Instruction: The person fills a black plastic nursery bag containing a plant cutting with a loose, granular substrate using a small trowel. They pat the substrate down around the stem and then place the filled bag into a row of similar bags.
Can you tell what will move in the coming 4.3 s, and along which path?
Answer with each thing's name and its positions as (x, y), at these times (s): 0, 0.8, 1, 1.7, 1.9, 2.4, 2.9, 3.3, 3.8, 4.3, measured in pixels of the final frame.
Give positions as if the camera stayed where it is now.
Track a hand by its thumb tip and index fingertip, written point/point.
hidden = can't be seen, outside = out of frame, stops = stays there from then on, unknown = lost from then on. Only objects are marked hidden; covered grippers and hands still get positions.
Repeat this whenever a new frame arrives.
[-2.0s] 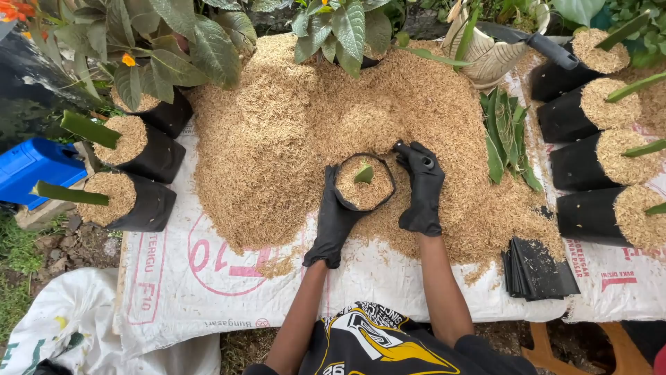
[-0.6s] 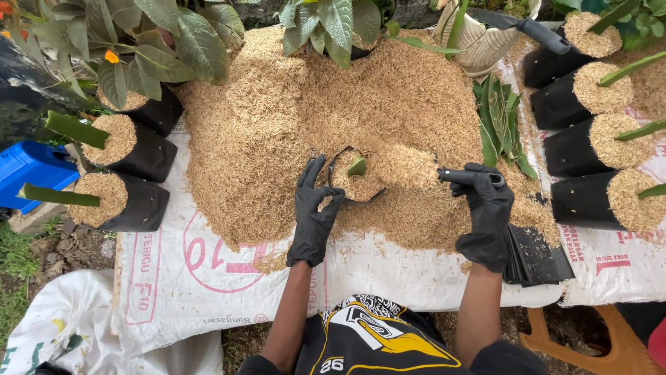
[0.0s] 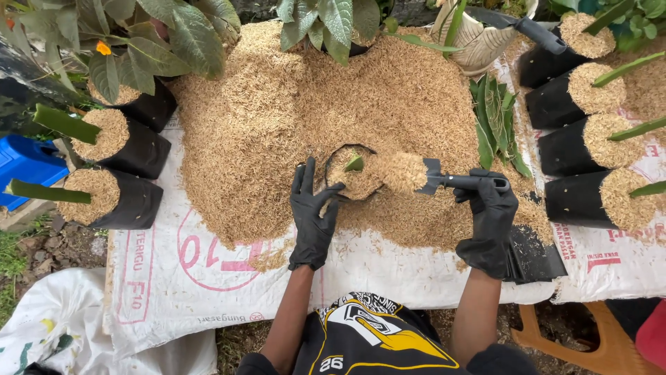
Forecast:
small black garden trowel: (435, 178) (433, 181) (410, 193) (406, 153) (419, 166) (429, 178) (428, 149) (429, 194) (400, 207) (412, 192)
left hand: (338, 200)/(344, 184) (325, 167)/(329, 151) (316, 193)/(333, 173) (322, 175)/(341, 150) (337, 165)/(354, 145) (321, 179)/(328, 157) (351, 179)/(347, 161) (338, 167)/(350, 155) (343, 158)/(352, 149) (351, 161)/(346, 136)
right hand: (482, 179)/(477, 173) (482, 177)/(474, 173) (459, 184)/(452, 180) (448, 165)/(453, 153) (462, 169)/(460, 161) (476, 174)/(469, 171) (457, 169)/(457, 169) (398, 174)/(405, 157) (387, 174)/(394, 167) (371, 153)/(378, 150)

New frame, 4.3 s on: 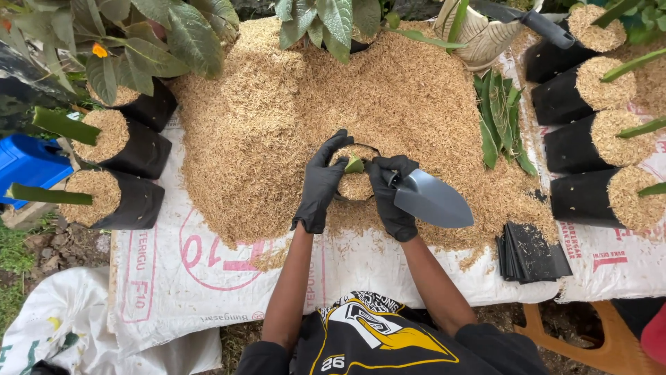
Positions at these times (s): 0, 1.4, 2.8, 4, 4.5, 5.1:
small black garden trowel: (412, 192) (417, 209) (414, 175) (392, 212) (409, 211) (429, 180)
left hand: (350, 159)/(345, 133) (352, 154)/(362, 151) (353, 150)/(364, 145) (348, 156)/(355, 151) (348, 173)/(339, 147) (338, 158)/(334, 141)
right hand: (370, 152)/(378, 149) (375, 181)/(377, 183) (376, 148)/(383, 150) (367, 179)/(370, 182) (373, 181)/(376, 184) (397, 153)/(401, 160)

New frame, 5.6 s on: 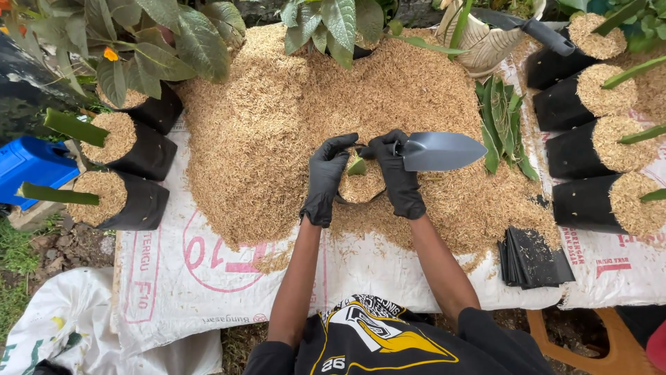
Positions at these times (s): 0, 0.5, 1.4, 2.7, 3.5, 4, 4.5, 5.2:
small black garden trowel: (417, 151) (424, 193) (451, 148) (405, 162) (404, 204) (428, 161) (417, 162) (420, 193)
left hand: (350, 152)/(352, 134) (348, 155)/(361, 148) (347, 157)/(362, 152) (343, 148)/(348, 141) (338, 207)/(353, 188) (327, 189)/(339, 169) (331, 167)/(337, 156) (338, 215)/(353, 194)
right hand: (367, 138)/(372, 144) (383, 162)/(389, 168) (444, 152)/(451, 143) (407, 178)/(415, 159) (411, 218)/(408, 198) (436, 179)/(440, 159) (430, 179)/(430, 156) (435, 209)/(434, 189)

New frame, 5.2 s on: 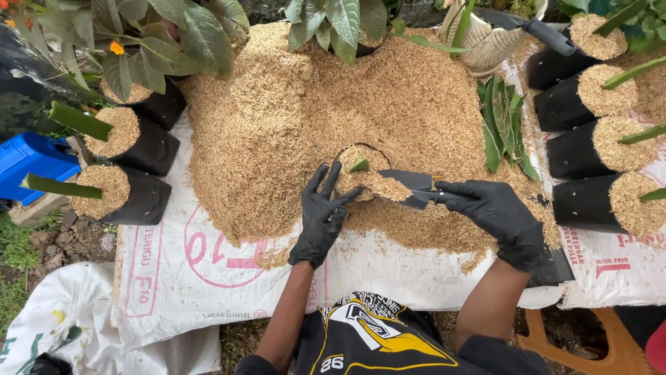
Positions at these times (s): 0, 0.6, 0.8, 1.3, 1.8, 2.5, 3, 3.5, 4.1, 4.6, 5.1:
small black garden trowel: (425, 191) (417, 160) (427, 172) (434, 181) (462, 168) (422, 187) (428, 173) (426, 197) (403, 216) (421, 211) (439, 208)
left hand: (343, 211)/(358, 190) (332, 178)/(350, 149) (330, 180)/(348, 161) (336, 193)/(338, 163) (347, 156)/(361, 149) (372, 150)/(376, 133) (365, 147)/(372, 137) (365, 149)/(374, 146) (364, 157)/(377, 162) (365, 154)/(381, 150) (371, 156)/(379, 160)
right hand: (440, 207)/(439, 187) (431, 179)/(434, 153) (438, 187)/(439, 167) (446, 199)/(448, 179) (411, 168)/(420, 154) (380, 165)/(383, 157) (389, 155)/(383, 160) (390, 183)/(394, 167) (361, 147)/(368, 150) (387, 188)/(386, 187) (402, 174)/(399, 179)

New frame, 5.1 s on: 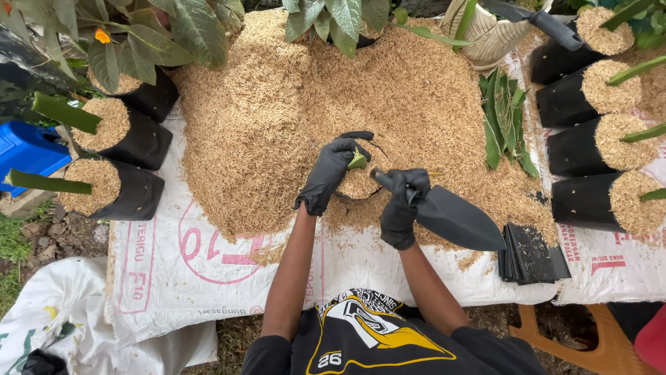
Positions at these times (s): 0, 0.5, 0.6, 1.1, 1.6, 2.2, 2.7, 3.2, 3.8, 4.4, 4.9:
small black garden trowel: (435, 207) (429, 192) (434, 191) (439, 170) (438, 181) (427, 214) (411, 201) (426, 207) (435, 183) (410, 167) (444, 143)
left hand: (366, 155)/(375, 159) (365, 157)/(375, 155) (363, 157)/(375, 153) (358, 148)/(366, 128) (366, 147)/(372, 131) (344, 178)/(330, 142) (350, 171)/(333, 138) (345, 177)/(344, 160) (334, 171)/(350, 150) (342, 140)/(348, 123) (363, 146)/(368, 132)
right hand: (398, 172)/(395, 177) (384, 162)/(388, 167) (399, 160)/(400, 168) (399, 141)/(402, 144) (405, 151)/(407, 163) (389, 180)/(389, 181) (377, 192)/(375, 176) (392, 174)/(394, 183) (405, 154)/(404, 167) (410, 179)/(424, 175) (444, 160)/(450, 147)

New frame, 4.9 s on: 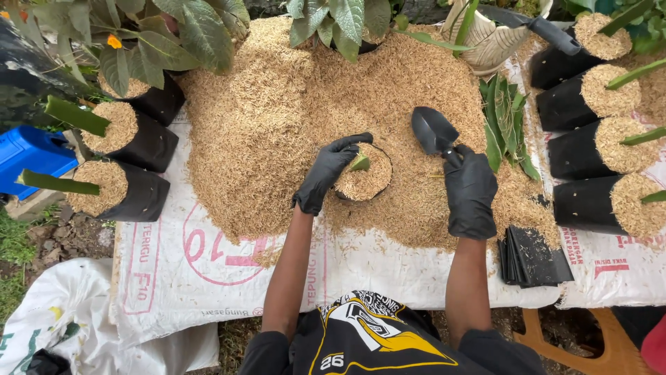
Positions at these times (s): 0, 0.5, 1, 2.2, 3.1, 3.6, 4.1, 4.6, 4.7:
small black garden trowel: (444, 145) (399, 134) (396, 124) (433, 210) (421, 168) (414, 202) (428, 157) (406, 181) (406, 182)
left hand: (365, 147)/(370, 134) (365, 148)/(373, 136) (366, 149)/(372, 143) (314, 170)/(322, 146) (328, 161)/(351, 141) (335, 212)/(350, 187) (338, 174)/(344, 146) (374, 158)/(382, 134) (375, 160)/(383, 137)
right hand: (445, 161)/(450, 149) (403, 151)/(408, 135) (396, 146)/(402, 130) (453, 227)/(444, 204) (436, 189)/(435, 163) (435, 220)/(432, 195) (442, 186)/(445, 158) (420, 213)/(422, 171) (408, 213)/(415, 165)

